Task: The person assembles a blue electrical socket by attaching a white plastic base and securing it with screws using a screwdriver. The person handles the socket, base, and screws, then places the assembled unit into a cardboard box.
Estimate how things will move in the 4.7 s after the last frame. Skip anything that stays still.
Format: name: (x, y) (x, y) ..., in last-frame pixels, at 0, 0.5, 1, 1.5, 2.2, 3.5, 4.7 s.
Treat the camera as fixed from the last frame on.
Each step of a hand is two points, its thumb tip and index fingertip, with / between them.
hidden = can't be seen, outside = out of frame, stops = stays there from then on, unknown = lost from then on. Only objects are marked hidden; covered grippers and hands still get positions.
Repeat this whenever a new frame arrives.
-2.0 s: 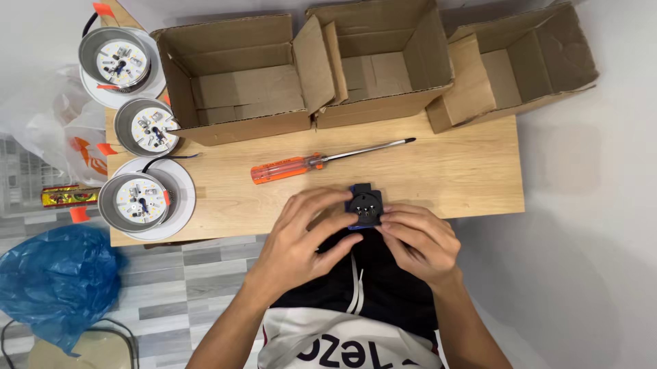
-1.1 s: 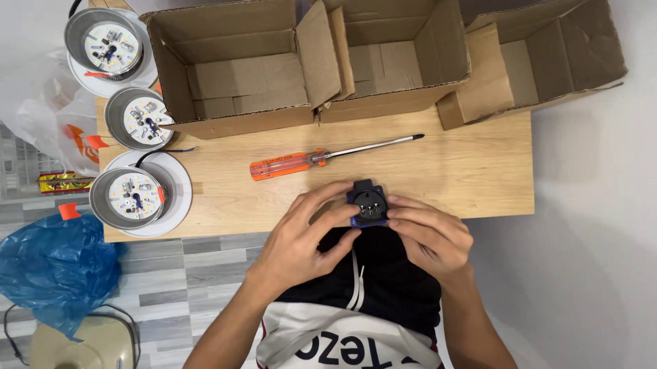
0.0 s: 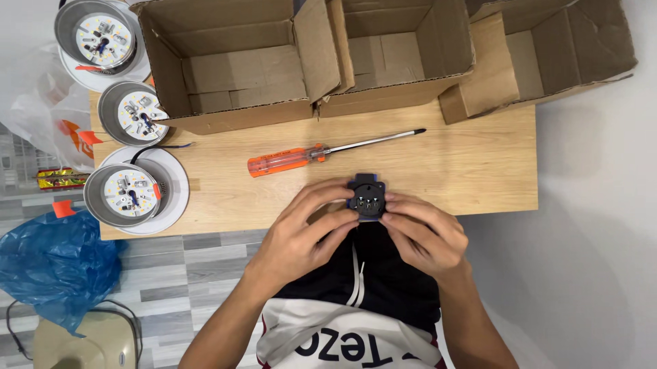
blue and black electrical socket: (368, 198) (368, 191) (369, 191) (368, 193) (366, 196) (370, 202) (356, 205)
left hand: (357, 218)/(361, 215) (361, 213)/(363, 208) (360, 210)/(364, 214) (348, 212)/(362, 217) (366, 219)/(357, 216) (355, 203)/(353, 196) (367, 240)/(353, 164)
right hand: (379, 210)/(383, 219) (385, 202)/(383, 207) (386, 207)/(384, 208) (377, 206)/(380, 209) (377, 213)/(381, 212) (386, 192)/(384, 193) (388, 190)/(389, 181)

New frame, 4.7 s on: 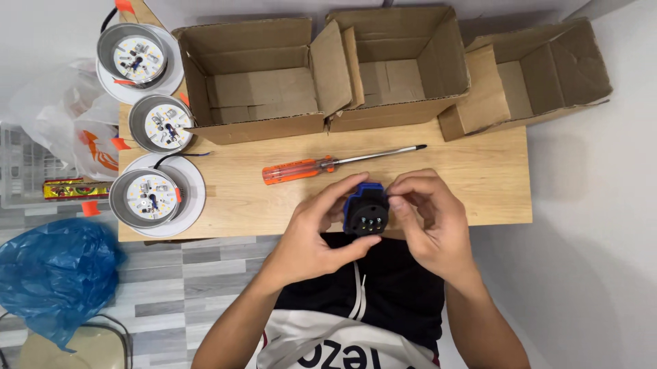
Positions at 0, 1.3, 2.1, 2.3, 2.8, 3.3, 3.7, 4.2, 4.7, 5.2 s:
blue and black electrical socket: (366, 210) (344, 194) (346, 196) (347, 199) (327, 200) (301, 219) (320, 214) (347, 211) (375, 205) (376, 205)
white plastic socket base: hidden hidden outside outside (490, 141) (374, 214) (368, 213) (383, 208) (364, 207) (364, 207)
left hand: (376, 242)/(365, 172) (354, 222)/(340, 161) (359, 223)/(341, 167) (362, 225)/(341, 174) (347, 220)/(319, 167) (325, 238)/(311, 187) (313, 235)/(326, 185) (361, 242)/(347, 184) (377, 230)/(370, 187) (352, 215)/(354, 200)
right hand: (396, 197)/(397, 189) outside outside outside (429, 184)/(461, 94) (361, 233)/(358, 185) (358, 232)/(353, 184) (369, 241)/(373, 169) (387, 226)/(385, 178) (381, 223)/(382, 183)

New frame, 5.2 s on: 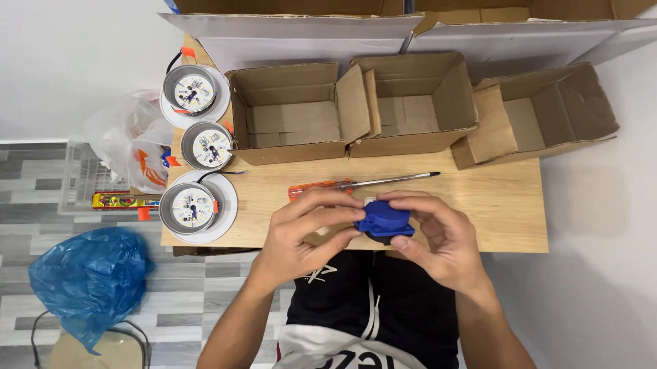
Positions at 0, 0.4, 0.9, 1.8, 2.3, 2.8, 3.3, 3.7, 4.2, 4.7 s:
blue and black electrical socket: (385, 221) (388, 217) (385, 220) (382, 219) (382, 219) (378, 221) (373, 227) (366, 227) (372, 223) (374, 224)
white plastic socket base: (374, 217) (374, 217) (379, 226) (379, 224) (376, 222) (372, 225) (365, 237) (359, 240) (369, 232) (374, 234)
left hand: (362, 229)/(364, 215) (369, 234)/(370, 205) (372, 235)/(371, 210) (378, 244)/(376, 204) (374, 240)/(373, 194) (374, 243)/(380, 207) (374, 250)/(379, 211) (370, 250)/(375, 213) (373, 248)/(379, 208) (375, 248)/(382, 208)
right hand: (390, 239)/(391, 203) (387, 243)/(401, 207) (386, 241)/(394, 214) (388, 241)/(390, 213) (388, 238)/(382, 217) (385, 240)/(384, 226) (397, 222)/(390, 201) (399, 130)/(390, 116) (394, 136)/(394, 122) (391, 140)/(390, 131)

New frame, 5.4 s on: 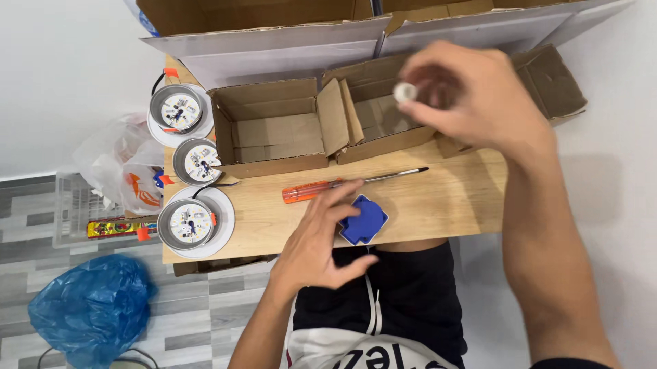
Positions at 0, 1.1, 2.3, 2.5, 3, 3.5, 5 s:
small white gland nut: (404, 93) (415, 206) (400, 207) (400, 208) (398, 210) (399, 209) hidden
left hand: (376, 259)/(358, 214) (376, 228)/(378, 203) (371, 228)/(379, 200) (371, 228)/(381, 201) (369, 228)/(380, 204) (370, 228)/(378, 204) (351, 237)/(367, 213)
right hand: (401, 105)/(403, 81) (415, 216)/(414, 199) (404, 215)/(399, 209) (403, 214)/(398, 210) (397, 216)/(396, 210) (403, 220)/(398, 198) (388, 198)/(389, 198)

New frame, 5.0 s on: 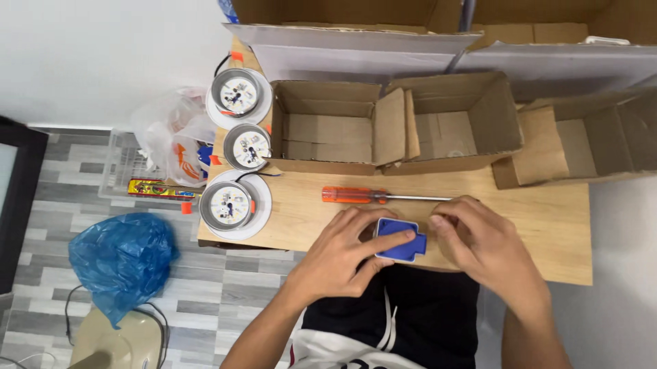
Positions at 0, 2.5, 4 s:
white plastic socket base: (397, 244) (379, 238) (379, 238)
orange-handled screwdriver: (379, 197) (446, 151) (533, 279)
small metal screw: hidden (342, 160) (365, 268)
small cardboard box with raised flap: (334, 127) (319, 141) (324, 132)
left hand: (390, 255)/(412, 234) (325, 191)/(323, 182) (373, 273)/(359, 264)
right hand: (435, 222)/(435, 222) (481, 161)/(476, 129) (596, 290)/(575, 263)

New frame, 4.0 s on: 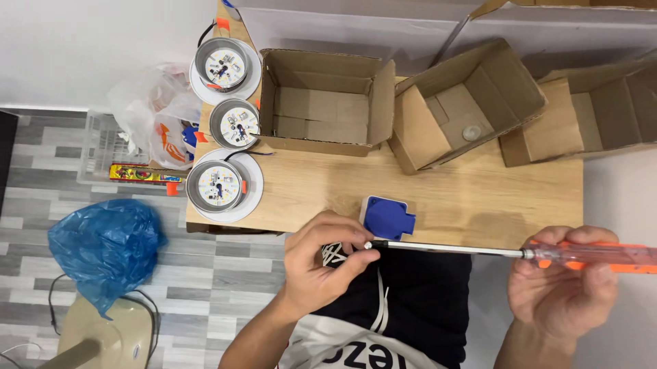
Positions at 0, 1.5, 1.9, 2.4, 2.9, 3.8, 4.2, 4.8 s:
blue and black electrical socket: (389, 218) (389, 218) (383, 223) (377, 201) (374, 200) stops
white plastic socket base: (378, 214) (378, 214) (379, 225) (369, 210) stops
orange-handled screwdriver: (534, 254) (522, 276) (614, 269) (576, 222) (522, 205) (480, 212) (471, 199) (477, 202)
small metal screw: (368, 245) (358, 237) (391, 224) (424, 205) (395, 208) (390, 207) stops
left hand: (375, 250)/(361, 242) (351, 233)/(364, 229) (409, 258)/(379, 217) (383, 228)/(387, 195) (370, 226)/(383, 195) stops
right hand: (597, 263)/(577, 237) (566, 302)/(572, 274) outside/(631, 255) outside (526, 220)/(528, 172) (488, 233)/(524, 184) (552, 235)/(583, 179) (507, 226)/(517, 176)

